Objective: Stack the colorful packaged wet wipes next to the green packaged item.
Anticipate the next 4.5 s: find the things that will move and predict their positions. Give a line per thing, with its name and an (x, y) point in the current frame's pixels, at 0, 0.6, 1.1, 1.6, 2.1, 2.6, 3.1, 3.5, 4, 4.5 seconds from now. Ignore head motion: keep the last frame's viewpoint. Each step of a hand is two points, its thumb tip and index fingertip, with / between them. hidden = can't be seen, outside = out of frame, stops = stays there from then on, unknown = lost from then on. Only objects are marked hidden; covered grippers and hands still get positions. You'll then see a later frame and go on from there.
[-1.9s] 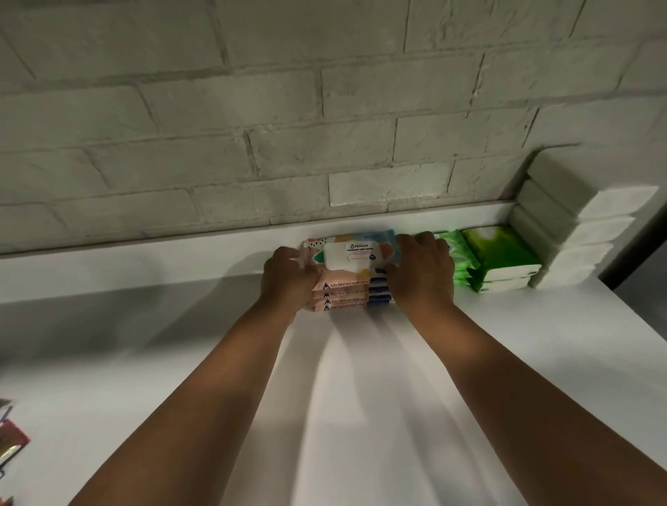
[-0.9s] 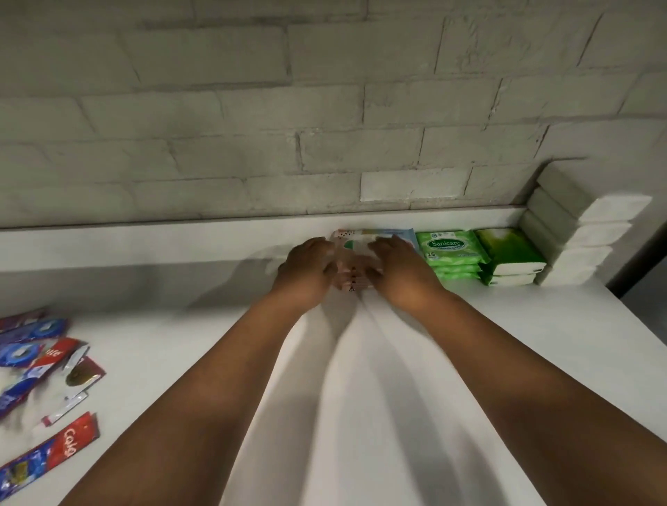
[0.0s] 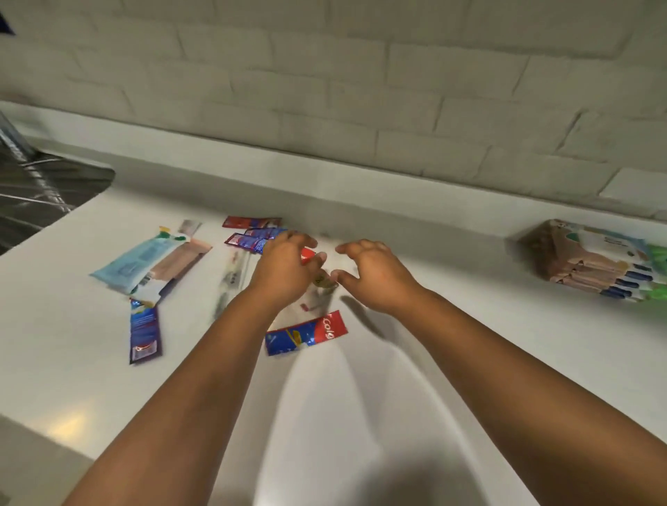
pink and blue wet wipes pack: (152, 266) (152, 266) (157, 261) (177, 263) (207, 260) (276, 278) (398, 263) (530, 280) (600, 251) (591, 244)
left hand: (322, 252)/(313, 243) (156, 246)/(150, 236) (141, 251)/(132, 251) (178, 249)/(176, 246) (171, 252)/(168, 246) (256, 261)/(258, 261) (393, 260)/(383, 254) (505, 254)/(509, 254) (578, 211)/(572, 223) (562, 209)/(557, 219)
right hand: (331, 271)/(336, 247) (183, 271)/(190, 255) (174, 264)/(181, 259) (186, 211)/(183, 249) (225, 244)/(223, 241) (281, 249)/(278, 247) (441, 275)/(421, 276) (553, 296)/(548, 287) (641, 262)/(643, 262) (653, 233)/(664, 242)

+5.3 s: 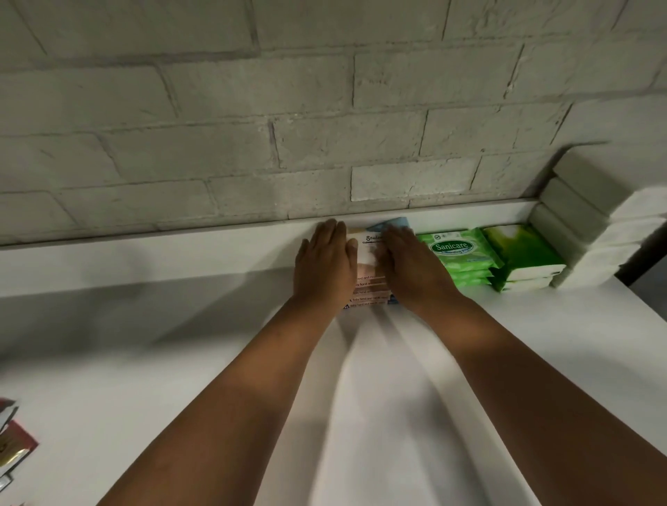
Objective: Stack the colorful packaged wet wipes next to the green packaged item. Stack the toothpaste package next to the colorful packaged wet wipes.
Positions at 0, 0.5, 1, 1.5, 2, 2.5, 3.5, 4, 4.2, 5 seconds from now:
red and blue toothpaste sachet: outside outside outside outside outside outside (163, 497) (265, 406) (285, 370) (302, 303)
left hand: (350, 240)/(340, 221) (344, 247)/(331, 230) (340, 244)/(326, 226) (224, 307)/(211, 289) outside outside outside/(143, 473) (251, 436)/(260, 385) (286, 393)/(280, 349) (302, 314)/(297, 286)
right hand: (379, 248)/(379, 235) (385, 255)/(392, 233) (371, 256)/(383, 223) (248, 333)/(266, 283) (6, 503)/(39, 428) outside (159, 500)/(183, 448) (295, 408)/(319, 359) (312, 376)/(329, 334) (336, 349)/(343, 321)

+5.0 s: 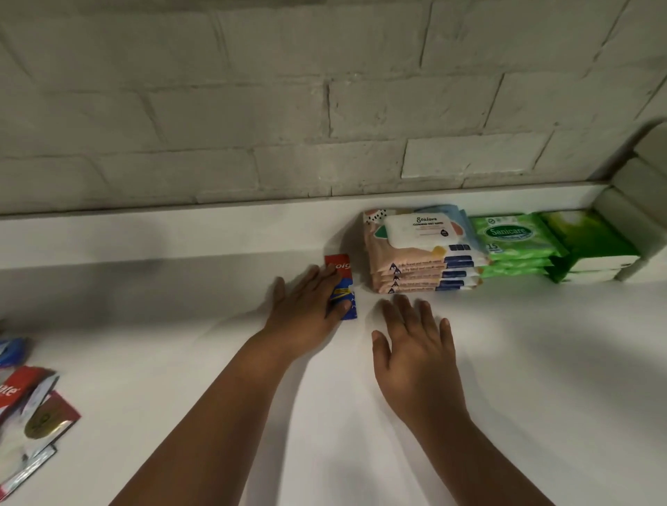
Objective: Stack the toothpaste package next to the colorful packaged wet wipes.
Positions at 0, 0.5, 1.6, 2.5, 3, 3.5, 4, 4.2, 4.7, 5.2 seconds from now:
red and blue toothpaste sachet: (342, 286) (352, 282) (355, 279) (355, 279) (355, 279) (355, 279) (355, 279) (355, 279) hidden hidden
red and blue toothpaste sachet: (15, 389) (15, 389) (15, 389) (33, 395) (68, 387) (261, 384) (343, 298) (344, 283) (348, 276) (352, 274)
left hand: (344, 297)/(337, 267) (356, 293)/(348, 263) (259, 416)/(266, 393) outside outside (218, 407)/(214, 416) (336, 305)/(330, 304) (342, 285)/(332, 283) (351, 277)/(343, 280) (347, 270)/(343, 287)
right hand: (382, 336)/(388, 307) (381, 335)/(389, 304) (327, 401)/(326, 384) (53, 456)/(55, 439) (54, 433)/(48, 432) (253, 388)/(252, 389) (382, 344)/(390, 319) (382, 342)/(390, 314) (384, 338)/(394, 309) (382, 336)/(392, 303)

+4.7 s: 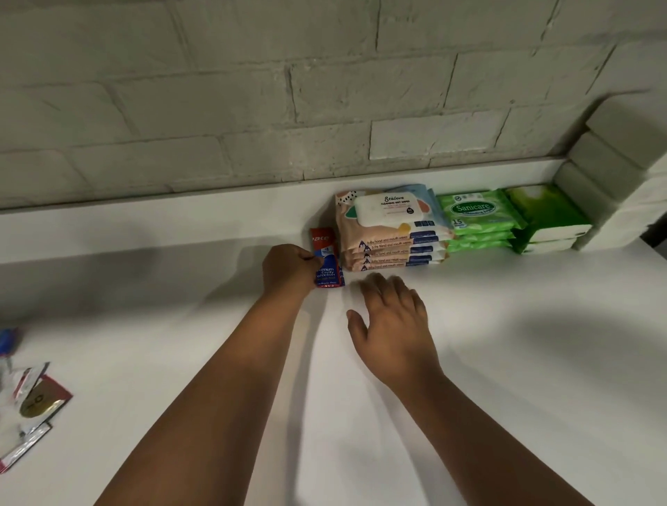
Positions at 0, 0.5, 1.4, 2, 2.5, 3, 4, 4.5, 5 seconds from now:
red and blue toothpaste sachet: outside outside outside outside outside outside (281, 305) (323, 258) (328, 254)
left hand: (326, 257)/(319, 260) (321, 250)/(318, 267) outside outside outside outside (274, 309)/(276, 303) (317, 253)/(310, 250) (325, 248)/(318, 246)
right hand: (356, 312)/(367, 285) (354, 309)/(365, 279) (59, 375)/(68, 353) outside outside outside (288, 332)/(289, 331) (345, 288)/(345, 283) (360, 295)/(358, 281)

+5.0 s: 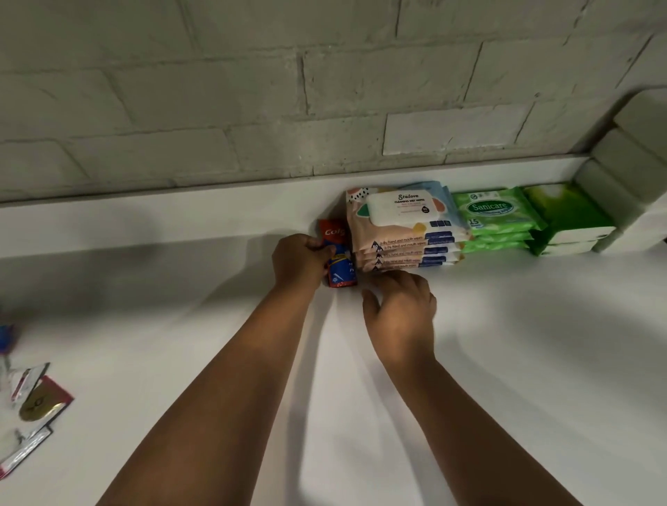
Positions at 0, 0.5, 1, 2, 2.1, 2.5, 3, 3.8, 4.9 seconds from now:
red and blue toothpaste sachet: hidden hidden hidden outside outside outside outside (196, 359) (338, 253)
left hand: (335, 247)/(327, 245) (324, 250)/(320, 268) (217, 320)/(222, 324) outside outside outside outside (171, 384)/(164, 359) (329, 252)/(323, 243)
right hand: (371, 297)/(369, 282) (371, 300)/(372, 285) (265, 355)/(266, 340) outside outside outside outside (195, 390)/(197, 393) (375, 308)/(382, 291)

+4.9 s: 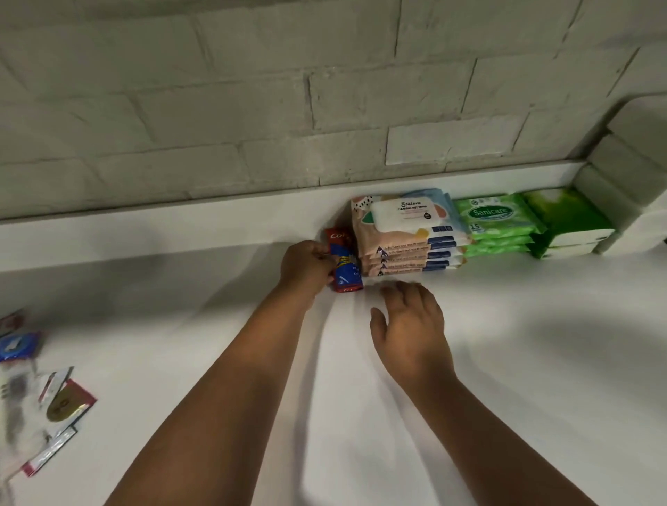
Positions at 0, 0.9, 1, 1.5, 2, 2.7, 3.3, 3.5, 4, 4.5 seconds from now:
red and blue toothpaste sachet: (17, 347) (17, 347) (17, 347) (17, 347) (21, 346) (27, 338) (55, 352) (108, 353) (269, 314) (342, 260)
left hand: (336, 258)/(329, 250) (295, 269)/(294, 278) (266, 283)/(263, 288) (33, 350)/(43, 346) outside outside outside/(2, 359) (35, 392)/(51, 368) (242, 322)/(245, 325) (330, 259)/(331, 263)
right hand: (381, 311)/(388, 295) (357, 318)/(361, 303) (320, 321)/(324, 305) (94, 373)/(104, 350) (11, 373)/(21, 351) (10, 340)/(20, 334) (18, 316)/(8, 328) (72, 317)/(68, 321) (257, 347)/(264, 349) (384, 322)/(393, 303)

